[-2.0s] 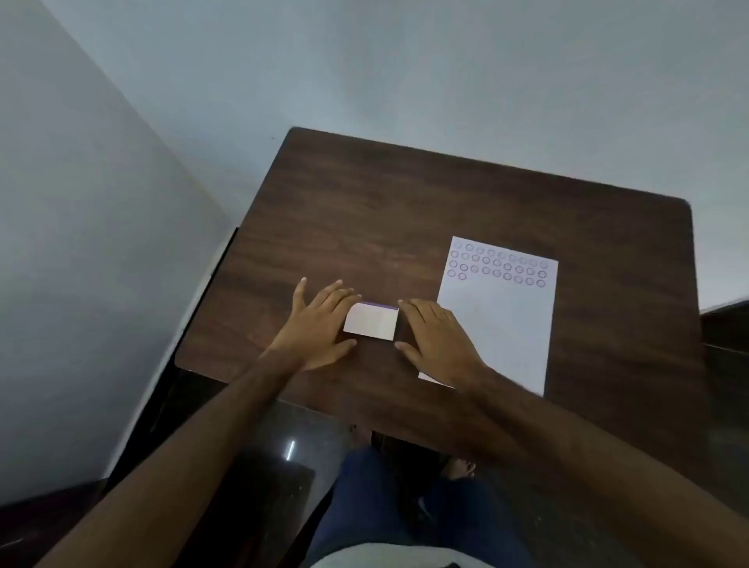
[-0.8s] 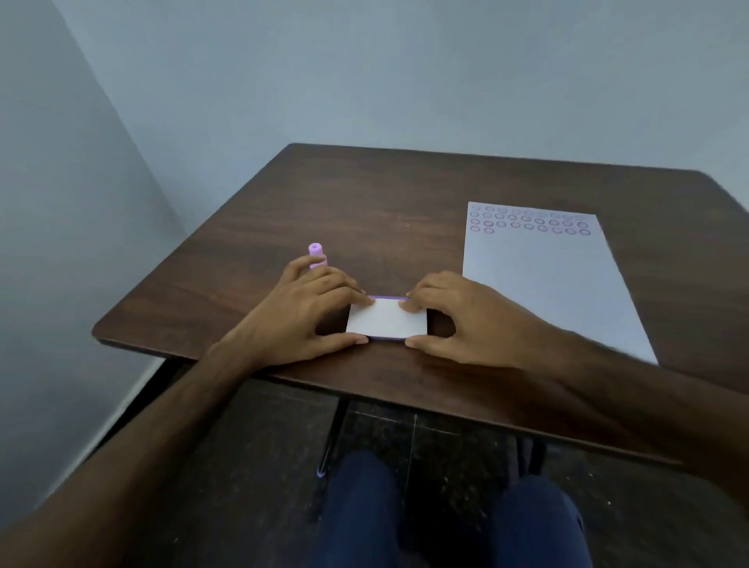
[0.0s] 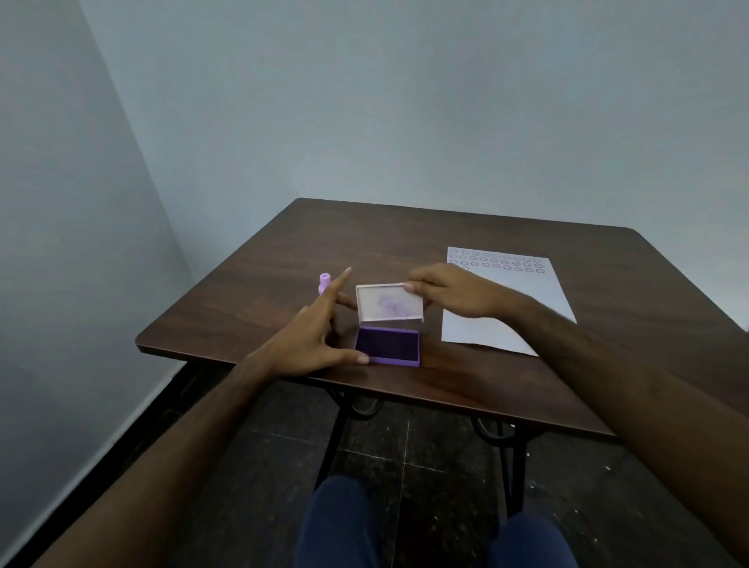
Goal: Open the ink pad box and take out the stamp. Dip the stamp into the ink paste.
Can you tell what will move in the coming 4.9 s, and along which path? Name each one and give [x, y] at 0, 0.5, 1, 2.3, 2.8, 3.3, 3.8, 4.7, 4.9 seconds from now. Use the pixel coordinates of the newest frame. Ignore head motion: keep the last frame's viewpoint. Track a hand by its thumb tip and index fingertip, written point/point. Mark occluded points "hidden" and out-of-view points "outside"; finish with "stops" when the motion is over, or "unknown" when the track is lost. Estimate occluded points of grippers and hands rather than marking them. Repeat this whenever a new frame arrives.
small pink stamp: [324, 281] [324, 281] [327, 282] [391, 279] [405, 272] [412, 299] [397, 339] stops
round pink stamp cap: [326, 294] [326, 294] [327, 290] [378, 280] [339, 297] stops
left hand: [367, 352]/[352, 268] [316, 296]/[304, 276] [334, 277]/[318, 287] [385, 293]/[381, 273] [343, 301]/[340, 293] [359, 321]/[361, 297] [381, 360]/[376, 324] [379, 360]/[373, 327] [379, 360]/[372, 328]
right hand: [407, 284]/[420, 303] [401, 292]/[404, 296] [407, 289]/[414, 290] [395, 279]/[397, 273] [412, 278]/[407, 268] [416, 298]/[411, 294] [397, 338]/[387, 331] [392, 345]/[395, 342] [391, 342]/[393, 341]

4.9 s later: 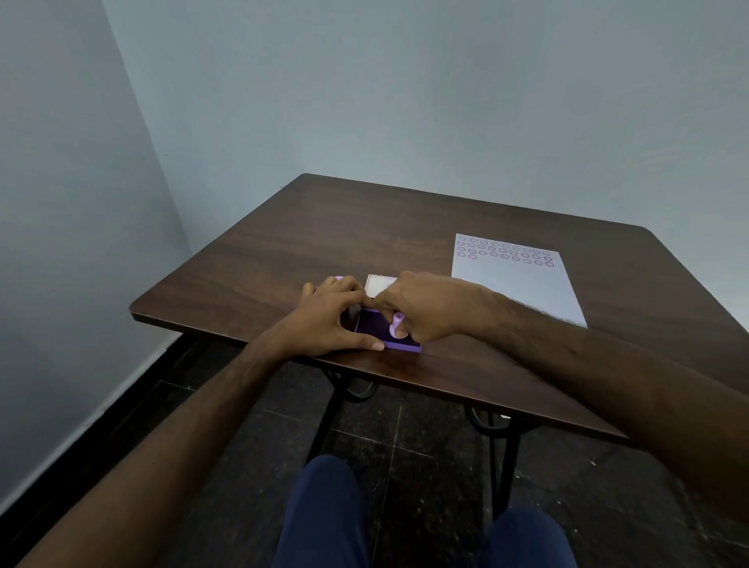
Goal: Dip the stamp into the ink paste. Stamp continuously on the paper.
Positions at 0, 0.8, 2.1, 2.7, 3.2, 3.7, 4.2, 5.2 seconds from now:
purple ink pad base: [386, 333] [386, 332] [374, 315] [365, 316] stops
small pink stamp: [398, 326] [398, 325] [492, 252] [558, 321] [634, 338] [549, 325] [532, 332] [530, 335]
white paper sheet with stamp marks: [515, 281] [515, 281] [515, 281] [552, 324] [609, 358] [598, 358] stops
left hand: [381, 343]/[375, 310] [381, 343]/[374, 314] [372, 325]/[365, 283] [481, 319]/[489, 300] [507, 346]/[508, 337] [508, 336]/[514, 319] [502, 333]/[513, 317] [498, 333]/[513, 318]
right hand: [395, 325]/[398, 324] [394, 329]/[396, 326] [493, 254]/[481, 250] [561, 326]/[557, 321] [638, 355]/[634, 344] [545, 320]/[537, 317] [524, 331]/[523, 326] [526, 334]/[521, 332]

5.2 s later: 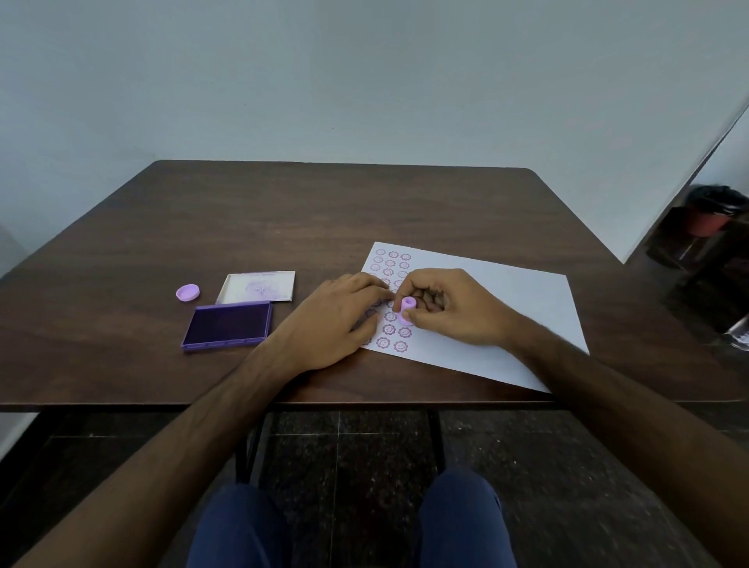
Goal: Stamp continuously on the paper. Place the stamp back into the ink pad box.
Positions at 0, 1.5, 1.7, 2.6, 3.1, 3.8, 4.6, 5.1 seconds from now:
small pink stamp: [407, 310] [407, 312] [405, 312] [405, 311] [406, 311] [416, 270] [441, 248] [346, 250]
left hand: [376, 315]/[392, 293] [378, 317]/[394, 293] [376, 316]/[392, 296] [377, 316]/[394, 298] [377, 317]/[393, 300] [378, 313]/[391, 280] [218, 294]/[229, 270] [186, 288]/[175, 271]
right hand: [402, 310]/[397, 309] [416, 315]/[386, 309] [414, 317]/[381, 305] [406, 318]/[392, 308] [405, 316]/[391, 307] [415, 278]/[415, 273] [447, 235]/[432, 256] [352, 239]/[345, 258]

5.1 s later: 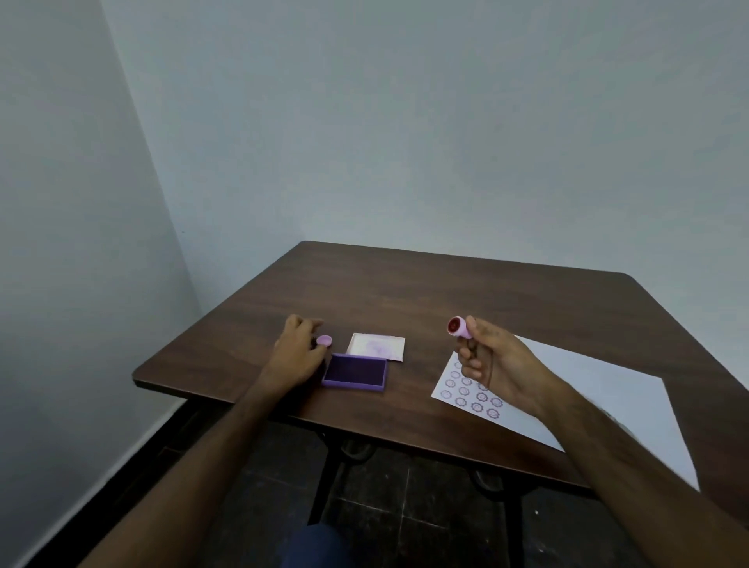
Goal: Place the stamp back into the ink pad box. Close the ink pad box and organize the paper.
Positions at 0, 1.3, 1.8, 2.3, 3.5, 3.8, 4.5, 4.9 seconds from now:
white ink pad lid: [377, 347] [377, 347] [377, 347] [377, 347] [376, 347] [369, 334] [359, 324] [358, 339]
small pink stamp: [459, 328] [458, 348] [444, 341] [319, 306] [306, 321] stops
round pink stamp cap: [324, 341] [445, 346] [432, 343] [319, 313] hidden hidden hidden hidden
left hand: [327, 339]/[319, 325] [450, 360]/[446, 331] [444, 352]/[435, 335] [329, 306]/[319, 309] [343, 333]/[347, 328] [343, 327]/[344, 314] [325, 332]/[328, 311] [322, 341]/[331, 331]
right hand: [464, 321]/[456, 334] [458, 350]/[456, 343] [439, 346]/[442, 335] [388, 308]/[387, 303] [400, 341]/[404, 344] [394, 335]/[398, 333] [390, 330]/[388, 322] [392, 342]/[385, 340]

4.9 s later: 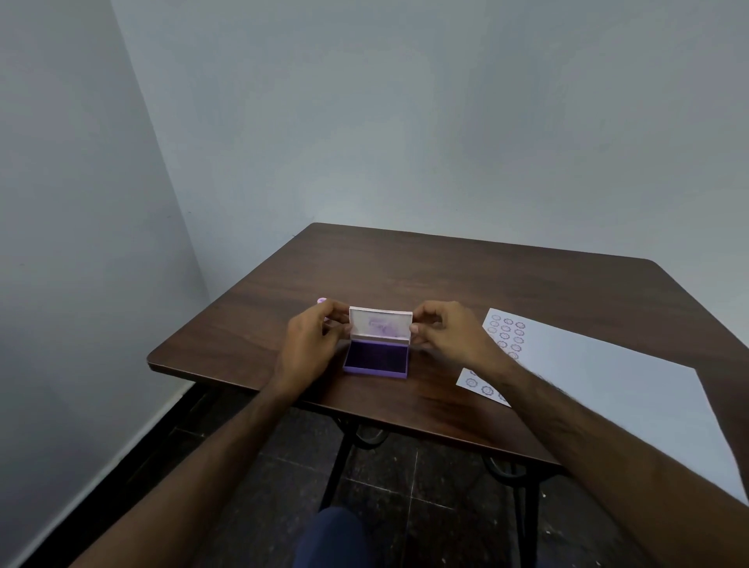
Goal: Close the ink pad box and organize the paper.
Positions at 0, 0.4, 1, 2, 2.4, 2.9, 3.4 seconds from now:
white ink pad lid: [380, 324] [380, 329] [376, 351] [374, 353] [367, 341] stops
white paper sheet with stamp marks: [594, 384] [594, 384] [594, 384] [594, 384] [594, 384] [592, 394] [542, 356]
left hand: [342, 326]/[351, 317] [343, 327]/[347, 320] [338, 346]/[348, 343] [354, 366]/[355, 348] [351, 357]/[350, 335] [551, 402]/[560, 376] [535, 365]/[510, 354]
right hand: [415, 328]/[407, 326] [416, 333]/[408, 331] [415, 359]/[403, 348] [396, 371]/[395, 353] [386, 353]/[386, 333] [574, 360]/[560, 349] [561, 360]/[553, 339]

